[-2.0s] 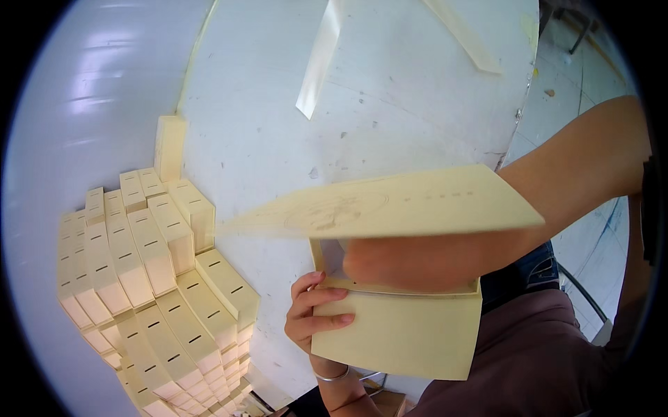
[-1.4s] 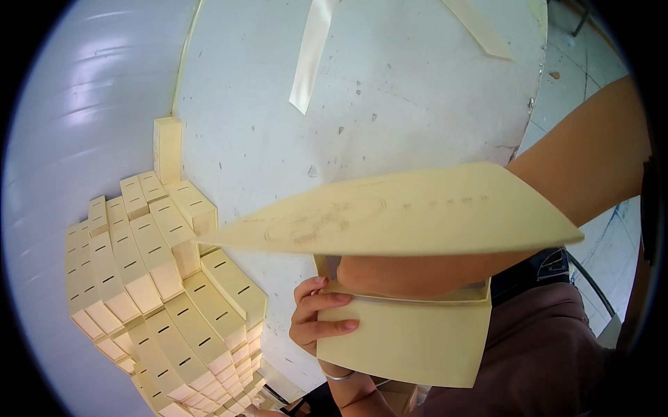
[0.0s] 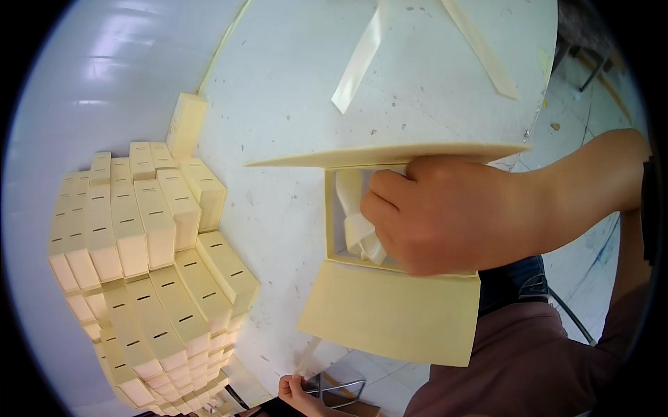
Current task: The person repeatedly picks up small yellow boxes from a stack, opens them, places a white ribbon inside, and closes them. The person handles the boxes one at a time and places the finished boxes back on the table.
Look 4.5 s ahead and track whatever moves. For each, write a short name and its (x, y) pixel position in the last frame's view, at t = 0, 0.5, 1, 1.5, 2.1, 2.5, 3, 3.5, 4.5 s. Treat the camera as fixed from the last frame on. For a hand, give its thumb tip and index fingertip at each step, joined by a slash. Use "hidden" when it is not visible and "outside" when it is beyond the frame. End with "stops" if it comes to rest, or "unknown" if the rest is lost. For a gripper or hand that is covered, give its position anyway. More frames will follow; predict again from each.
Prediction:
yellow flip-lid box: (397, 245) (410, 222) (416, 254) (407, 229) (396, 231) (408, 231) (404, 246) (398, 249) (391, 218)
white satin ribbon: (357, 224) (410, 143) (439, 85) (382, 230) (358, 225) (368, 241) (360, 236) (369, 223) (304, 328)
left hand: (295, 376)/(301, 378) (300, 360)/(307, 366) (293, 354)/(292, 353) (417, 314)/(425, 302) (332, 254)/(319, 241) (382, 279)/(357, 259) (396, 312)/(409, 295) (388, 333)/(379, 328) (393, 305)/(342, 277)
right hand: (418, 219)/(403, 210) (377, 61)/(306, 37) unknown

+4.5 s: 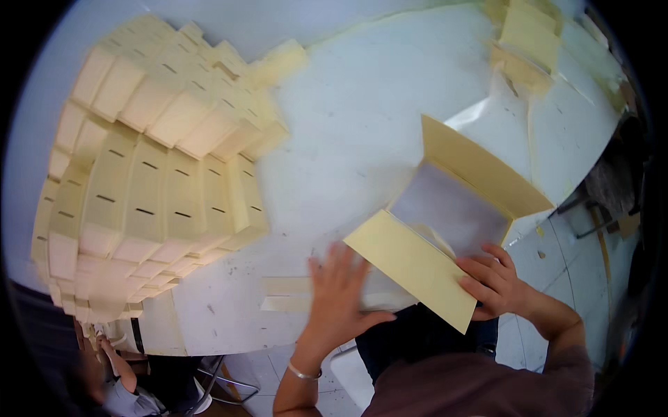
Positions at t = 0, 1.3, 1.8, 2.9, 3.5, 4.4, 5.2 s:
yellow flip-lid box: (444, 221) hidden (551, 91) stops
white satin ribbon: (292, 294) hidden (529, 122) stops
yellow flip-lid box: (69, 217) (61, 216) (49, 224) (439, 201) (442, 231) (468, 229) (528, 222)
white satin ribbon: hidden hidden hidden hidden hidden (476, 229) (493, 177)
left hand: (388, 304)/(360, 261) (77, 224)/(60, 232) (26, 266)/(20, 258) (420, 244)/(420, 185) (411, 247)/(409, 225) (414, 267)/(396, 230) (465, 170)/(463, 149)

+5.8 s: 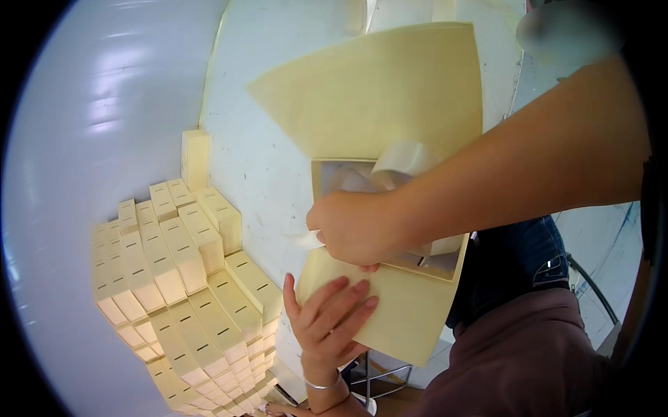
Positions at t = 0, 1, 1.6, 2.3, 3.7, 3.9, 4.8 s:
yellow flip-lid box: (386, 224) (382, 220) (385, 219) (398, 200) (398, 194) (393, 196) (365, 225)
white satin ribbon: (391, 172) (367, 143) (370, 158) (398, 172) (482, 171) (471, 164) (284, 191)
left hand: (387, 327)/(374, 299) (363, 312)/(371, 304) (348, 316)/(318, 314) (336, 352)/(340, 355) (349, 228)/(348, 231) (339, 231)/(338, 232) (253, 228)/(248, 229)
right hand: (341, 251)/(347, 252) (377, 225)/(377, 225) (366, 232)/(370, 230) (345, 116)/(339, 105) (571, 13)/outside (602, 115)/(611, 121) (303, 130)/(315, 130)

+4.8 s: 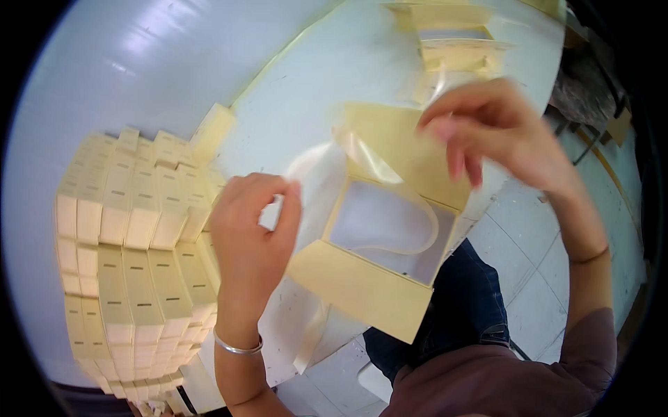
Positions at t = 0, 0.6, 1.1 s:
yellow flip-lid box: (388, 229) (388, 229) (377, 242)
white satin ribbon: (371, 167) (394, 216) (375, 221)
left hand: (307, 191)/(301, 191) (362, 305)/(358, 261) (341, 314)/(355, 308)
right hand: (431, 129)/(417, 138) (387, 219)/(389, 220) (416, 265)/(415, 261)

